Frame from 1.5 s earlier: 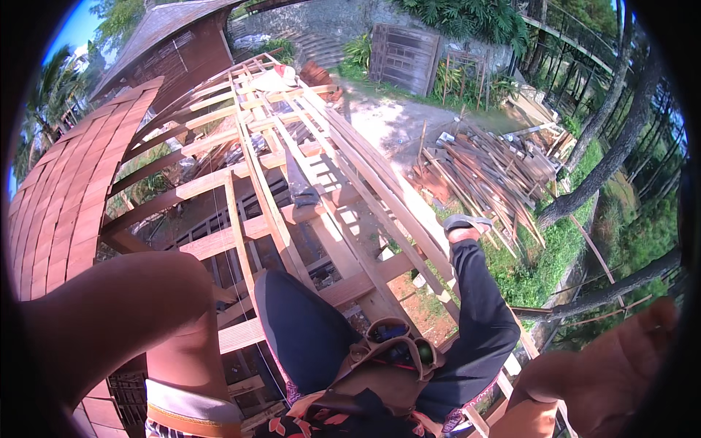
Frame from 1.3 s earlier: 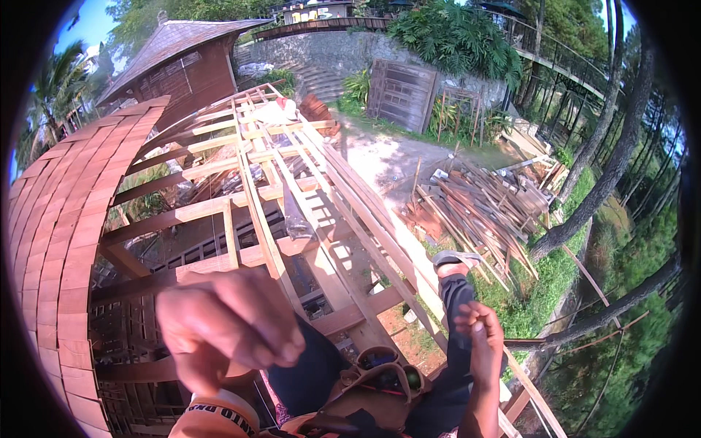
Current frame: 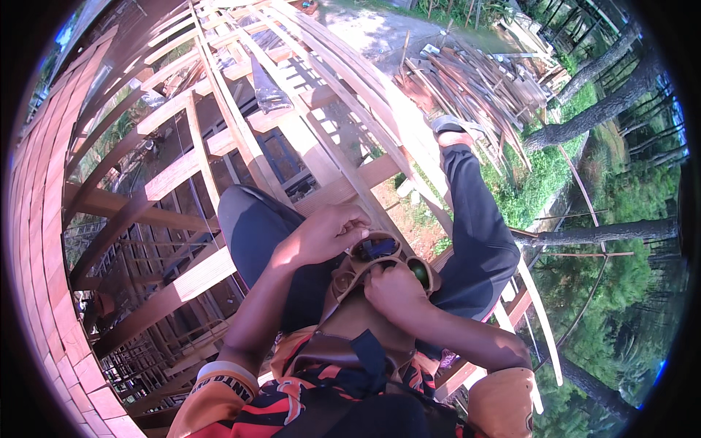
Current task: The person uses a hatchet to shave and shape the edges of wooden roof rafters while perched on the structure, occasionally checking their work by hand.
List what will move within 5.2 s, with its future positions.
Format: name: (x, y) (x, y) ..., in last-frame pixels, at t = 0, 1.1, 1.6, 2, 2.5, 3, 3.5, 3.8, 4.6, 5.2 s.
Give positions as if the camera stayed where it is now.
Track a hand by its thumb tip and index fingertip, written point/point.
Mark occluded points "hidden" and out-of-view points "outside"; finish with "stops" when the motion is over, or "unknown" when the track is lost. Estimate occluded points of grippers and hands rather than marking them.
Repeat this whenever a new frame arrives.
black tape measure: (378, 249) (365, 232) (381, 222) (399, 215) (374, 247) stops
left hand: (366, 234)/(366, 226) (364, 216)/(364, 216) (362, 224)/(379, 227) (364, 223)/(375, 226) (364, 217)/(368, 222) (365, 218)/(368, 218) (368, 217)/(370, 213) (376, 218)/(377, 211) (368, 302)/(370, 282) (361, 244)/(365, 250)
right hand: (384, 293)/(384, 284) (383, 247)/(377, 222) (397, 214)/(384, 214) (416, 212)/(401, 199) (378, 252)/(373, 237) (384, 274)/(383, 268) (381, 290)/(384, 291) (376, 285)/(376, 285) (374, 300)/(389, 289) (448, 345)/(451, 341)

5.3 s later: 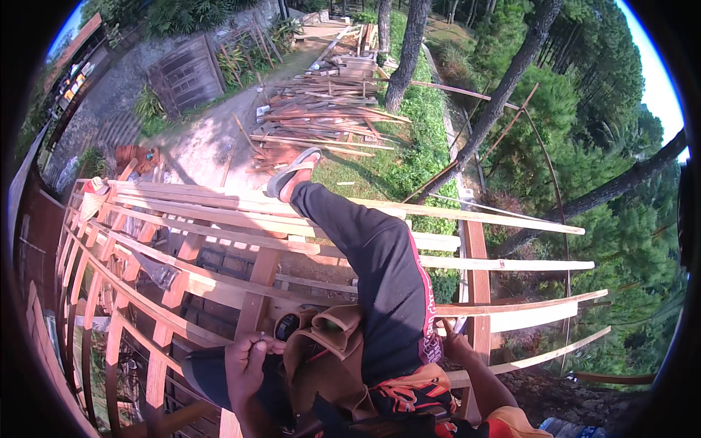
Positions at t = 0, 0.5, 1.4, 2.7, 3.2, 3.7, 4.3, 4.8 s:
wooden-handled hatchet: hidden hidden hidden (225, 252) (212, 296) (244, 328) (249, 321) (242, 327)
thin wooden batten: (166, 360) (166, 360) (166, 360) (206, 390) (207, 390) (208, 393) (211, 393) (204, 392)
left hand: (259, 339)/(267, 340) (190, 350)/(202, 349) (199, 400)/(208, 395) (259, 385)/(245, 382) (254, 383)/(245, 380) (250, 384)/(246, 382) stops
right hand: (436, 339)/(442, 319) (432, 323)/(437, 313) (487, 320)/(478, 325) (245, 251)/(234, 250) (228, 291)/(219, 288) (263, 331)/(254, 323) (268, 326)/(260, 313) (260, 331)/(252, 322)

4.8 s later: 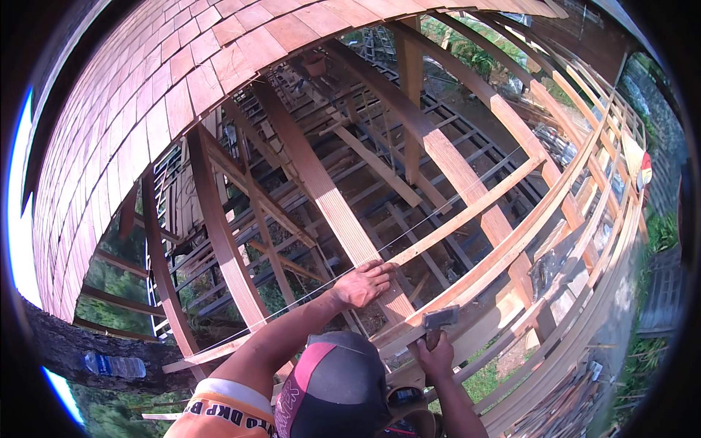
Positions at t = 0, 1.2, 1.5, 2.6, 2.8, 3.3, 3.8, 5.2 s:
wooden-handled hatchet: (438, 324) (434, 318) (435, 319) (389, 279) (378, 259) (361, 299) (408, 300) (412, 307)
thin wooden batten: (400, 260) (396, 257) (397, 256) (386, 254) (403, 248) (391, 256) stops
left hand: (382, 292)/(389, 283) (380, 287)/(386, 279) (378, 287)/(387, 279) (363, 290)/(376, 272) (369, 287)/(384, 271) (370, 287)/(382, 272) (373, 286)/(383, 274) (376, 284)/(385, 274)
right hand: (418, 342)/(434, 337) (416, 338)/(429, 329) (416, 339)/(430, 332) (391, 313)/(409, 292) (384, 304)/(403, 279) (371, 336)/(390, 316) (404, 324)/(416, 307) (405, 327)/(419, 314)

